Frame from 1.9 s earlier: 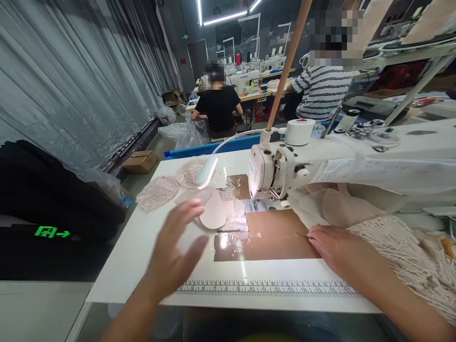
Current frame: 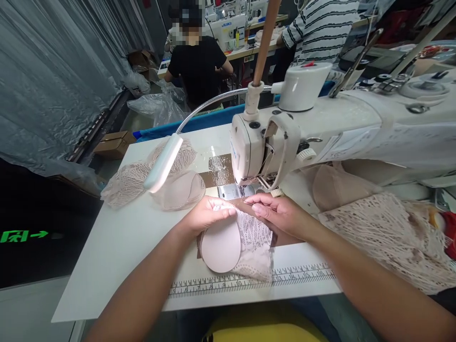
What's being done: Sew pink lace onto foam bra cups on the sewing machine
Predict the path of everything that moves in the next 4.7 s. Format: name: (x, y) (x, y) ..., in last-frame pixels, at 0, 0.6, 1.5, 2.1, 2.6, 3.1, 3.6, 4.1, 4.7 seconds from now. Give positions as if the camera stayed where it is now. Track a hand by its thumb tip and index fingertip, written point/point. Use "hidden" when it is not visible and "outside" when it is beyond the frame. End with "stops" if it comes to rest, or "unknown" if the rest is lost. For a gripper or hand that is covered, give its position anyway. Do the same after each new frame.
foam bra cup with pink lace: (234, 243) (234, 247) (238, 226) (229, 221) (224, 220) (223, 218) (224, 217) (221, 208) (232, 234)
black thread snips: hidden hidden (262, 207) (254, 215) (253, 217) (251, 218) (252, 221) (252, 216) (255, 210)
left hand: (237, 212)/(236, 213) (240, 216)/(240, 217) (241, 233)/(247, 217) (228, 213)/(241, 199) (225, 209)/(241, 198) (227, 211)/(243, 201) (228, 210)/(244, 202) (226, 203)/(238, 192) (233, 247)/(241, 246)
right hand: (253, 206)/(245, 207) (244, 210)/(241, 212) (261, 208)/(254, 209) (260, 212)/(251, 213) (260, 216)/(249, 211) (258, 216)/(246, 208) (259, 218)/(244, 209) (257, 214)/(243, 202) (246, 214)/(238, 198)

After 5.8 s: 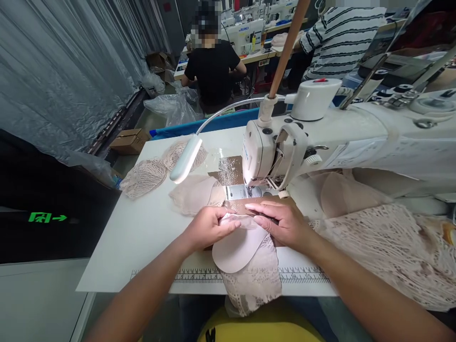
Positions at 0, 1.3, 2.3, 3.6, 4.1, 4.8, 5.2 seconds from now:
foam bra cup with pink lace: (246, 258) (282, 264) (283, 262) (287, 273) stops
foam bra cup with pink lace: (196, 196) (217, 244) (221, 249) (225, 244) (224, 245) (225, 250) (234, 236)
black thread snips: (265, 218) (249, 210) hidden hidden (248, 213) (256, 210) (260, 209)
left hand: (238, 221)/(235, 226) (236, 217)/(232, 212) (240, 218)/(236, 226) (237, 217)/(236, 217) (238, 215)/(237, 217) (242, 221)/(233, 226) (232, 209)/(227, 213)
right hand: (256, 217)/(247, 206) (236, 211)/(237, 218) (242, 210)/(240, 212) (243, 206)/(238, 201) (239, 215)/(236, 212) (237, 213)/(239, 215) (251, 210)/(254, 210)

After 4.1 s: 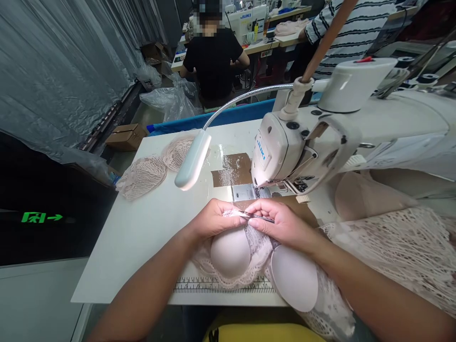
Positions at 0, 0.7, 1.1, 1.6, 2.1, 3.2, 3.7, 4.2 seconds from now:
foam bra cup with pink lace: (232, 252) (233, 258) (241, 241) (248, 234) (240, 221) (233, 207) (233, 203) (237, 194)
black thread snips: (259, 218) (267, 214) (271, 213) (268, 216) (266, 217) (265, 219) (266, 217) (312, 233)
left hand: (249, 220)/(246, 222) (253, 227)/(242, 232) (241, 213)/(235, 217) (250, 209)/(252, 200) (251, 215)/(259, 198) (245, 207)/(258, 200) (248, 206)/(258, 197) (242, 207)/(253, 193)
right hand: (249, 220)/(245, 216) (247, 218)/(249, 219) (261, 214)/(264, 214) (272, 219)/(258, 206) (271, 219)/(261, 204) (274, 218)/(260, 206) (271, 217)/(259, 205) (302, 238)/(307, 239)

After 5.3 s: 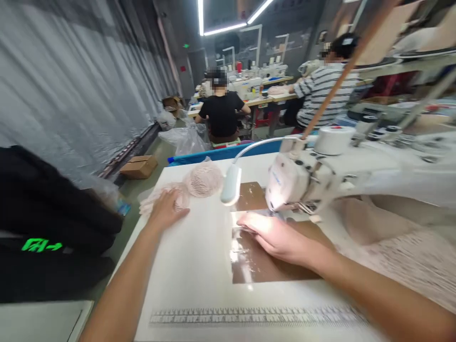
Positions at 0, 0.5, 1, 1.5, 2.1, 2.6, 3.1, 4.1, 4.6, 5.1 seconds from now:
black thread snips: hidden (435, 256) (410, 310) (359, 264) (325, 232) (295, 283) hidden (352, 255) stops
foam bra cup with pink mesh: (370, 219) (370, 219) (344, 273) outside (222, 251) (243, 270) (252, 280) (207, 233) (201, 236) (201, 236)
foam bra cup with pink lace: hidden hidden hidden hidden hidden hidden hidden outside (307, 329) outside
left hand: (185, 206)/(180, 195) (252, 256)/(253, 246) (418, 263)/(378, 255) outside (238, 270)/(233, 254) (270, 300)/(266, 284) (279, 315)/(276, 285) (215, 253)/(218, 238) outside/(304, 312) outside/(304, 302)
right hand: (258, 231)/(241, 229) (439, 252)/(433, 253) (413, 303)/(408, 303) (376, 259)/(350, 247) (319, 236)/(301, 224) (309, 291)/(284, 279) (283, 282)/(280, 297) outside outside outside

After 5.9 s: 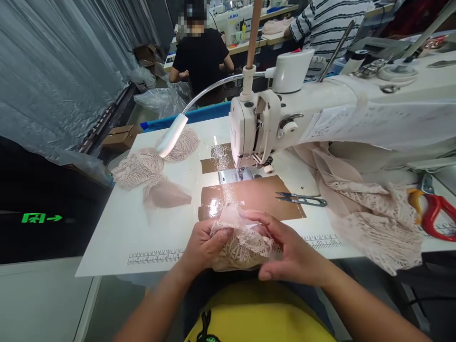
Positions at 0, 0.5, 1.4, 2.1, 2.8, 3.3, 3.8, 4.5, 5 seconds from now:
foam bra cup with pink lace: (240, 239) (239, 247) (238, 252) (235, 252) (244, 250) (184, 193) (221, 189) stops
left hand: (231, 228)/(226, 241) (214, 215)/(211, 240) (221, 277)/(216, 220) (227, 239)/(228, 238) (240, 232)/(237, 234) (181, 178)/(177, 187) (244, 196)/(239, 203) (240, 183)/(243, 181) (237, 181)/(242, 180)
right hand: (258, 274)/(245, 218) (256, 221)/(255, 240) (241, 256)/(244, 255) (234, 236)/(243, 246) (241, 225)/(249, 233) (268, 196)/(266, 199) unknown

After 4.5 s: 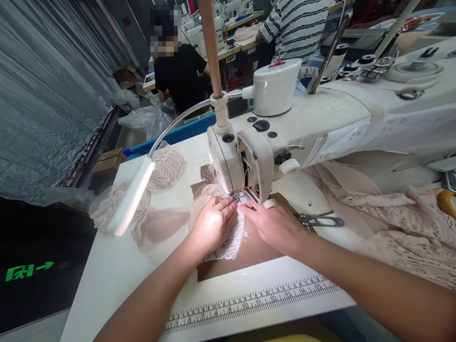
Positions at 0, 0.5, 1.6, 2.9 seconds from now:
foam bra cup with pink mesh: (162, 228) (162, 228) (148, 238) (129, 266)
foam bra cup with pink lace: (221, 223) (219, 220) (199, 224) (276, 259)
left hand: (238, 213)/(241, 207) (234, 211)/(239, 206) (140, 244)/(141, 238) (190, 323)/(183, 263)
right hand: (260, 214)/(241, 206) (258, 215)/(244, 213) (254, 217)/(242, 212) outside

